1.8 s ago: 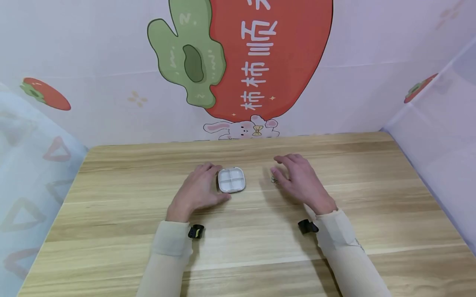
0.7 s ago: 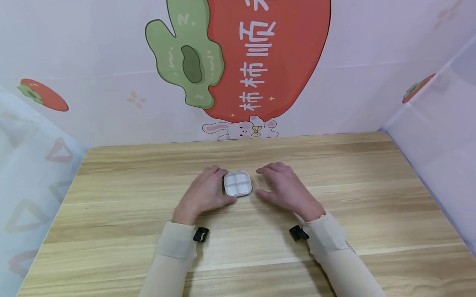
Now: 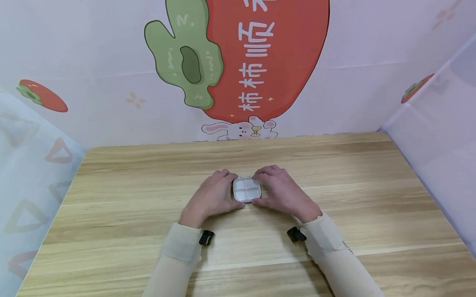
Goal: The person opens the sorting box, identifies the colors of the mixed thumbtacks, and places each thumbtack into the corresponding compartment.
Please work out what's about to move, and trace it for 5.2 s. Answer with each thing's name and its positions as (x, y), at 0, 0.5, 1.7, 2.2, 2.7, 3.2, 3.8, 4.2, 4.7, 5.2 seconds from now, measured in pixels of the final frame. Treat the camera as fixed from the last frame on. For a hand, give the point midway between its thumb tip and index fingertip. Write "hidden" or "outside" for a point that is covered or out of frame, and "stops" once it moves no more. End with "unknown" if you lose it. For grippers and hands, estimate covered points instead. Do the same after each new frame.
right hand: (249, 192) (249, 194) (250, 194) (251, 191) (251, 189) (253, 182) (253, 181) (256, 182) (257, 178) (256, 174)

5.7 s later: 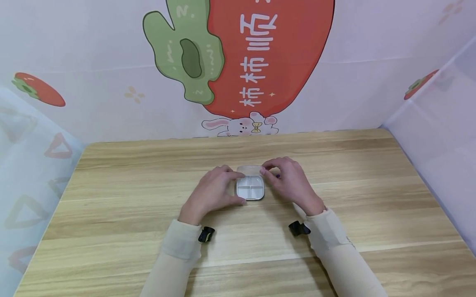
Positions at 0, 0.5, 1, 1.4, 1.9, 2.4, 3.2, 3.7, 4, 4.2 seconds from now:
right hand: (258, 171) (259, 171) (260, 168) (261, 168) (275, 170) (279, 178) stops

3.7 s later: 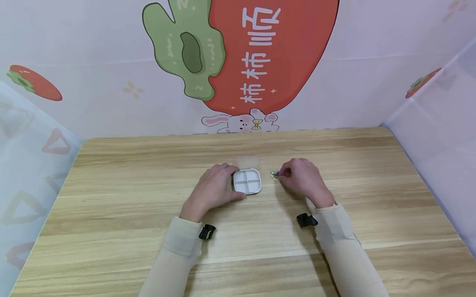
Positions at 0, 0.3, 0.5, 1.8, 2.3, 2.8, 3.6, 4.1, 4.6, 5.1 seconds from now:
small pale thumbtack: hidden hidden hidden (271, 168) (269, 168) (269, 167) (268, 166) (267, 165) (262, 168) (256, 173)
right hand: (277, 178) (278, 176) (277, 175) (268, 168) (267, 168) (268, 167) (266, 168) (266, 167) (260, 168) (254, 174)

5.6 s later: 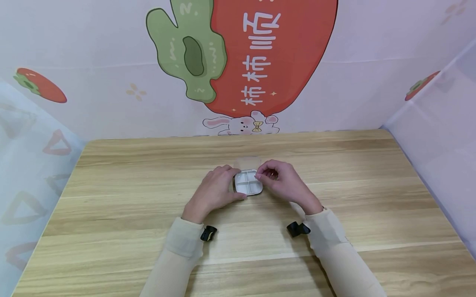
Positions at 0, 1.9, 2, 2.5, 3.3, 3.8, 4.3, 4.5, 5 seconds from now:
small pale thumbtack: (256, 177) (256, 188) stops
right hand: (253, 177) (254, 189) (254, 189) (255, 186) (265, 178) (270, 175) (274, 176) (275, 176) (277, 177)

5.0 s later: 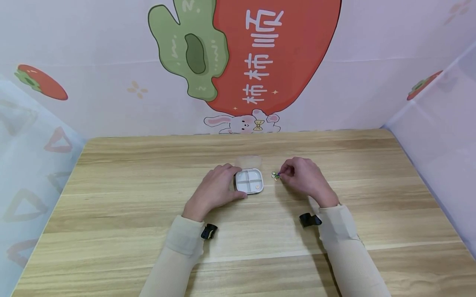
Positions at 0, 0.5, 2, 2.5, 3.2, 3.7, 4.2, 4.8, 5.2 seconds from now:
right hand: (278, 176) (279, 177) (276, 179) (276, 177) (270, 176) (269, 174) (268, 171) stops

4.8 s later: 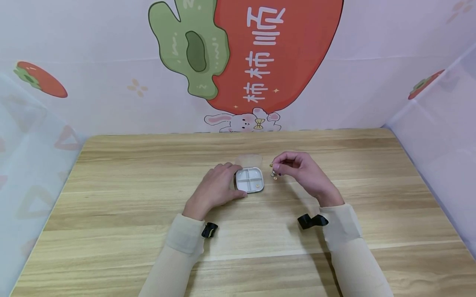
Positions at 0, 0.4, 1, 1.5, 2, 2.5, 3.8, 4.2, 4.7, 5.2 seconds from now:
small gold thumbtack: (271, 165) (272, 164) (273, 161) (270, 159) (269, 159) (268, 160) (265, 163) (260, 166) (259, 168) (259, 171)
right hand: (270, 167) (271, 167) (271, 163) (270, 161) (268, 162) (267, 162) (264, 164) (258, 168) (257, 171) (257, 173)

